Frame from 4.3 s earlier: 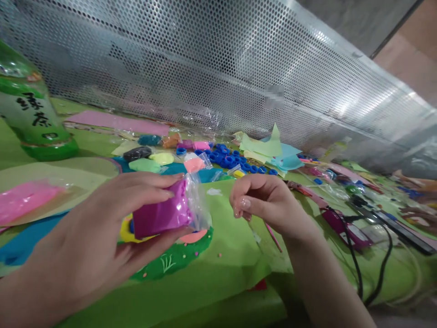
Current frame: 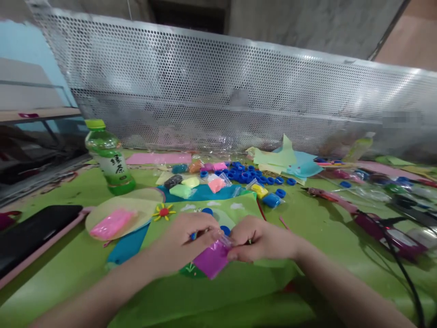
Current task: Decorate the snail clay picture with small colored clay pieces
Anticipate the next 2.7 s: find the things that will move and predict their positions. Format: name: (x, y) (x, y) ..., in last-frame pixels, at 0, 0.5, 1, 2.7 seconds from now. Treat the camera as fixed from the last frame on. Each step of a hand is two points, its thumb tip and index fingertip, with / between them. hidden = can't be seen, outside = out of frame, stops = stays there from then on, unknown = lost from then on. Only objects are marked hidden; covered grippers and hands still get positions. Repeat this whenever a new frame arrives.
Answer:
bag of purple clay: (213, 257) (216, 278) (217, 287) hidden
left hand: (221, 228)/(214, 244) (230, 252)/(223, 258) (241, 265)/(216, 273) (151, 186)/(137, 190)
right hand: (227, 258)/(252, 259) (221, 267)/(243, 267) (220, 286)/(237, 281) (253, 193)/(255, 212)

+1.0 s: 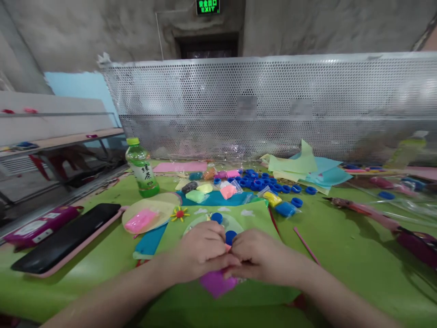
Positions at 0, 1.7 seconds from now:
left hand: (239, 263)/(219, 270) (170, 190)/(160, 192)
right hand: (221, 282)/(239, 281) (259, 199)/(264, 218)

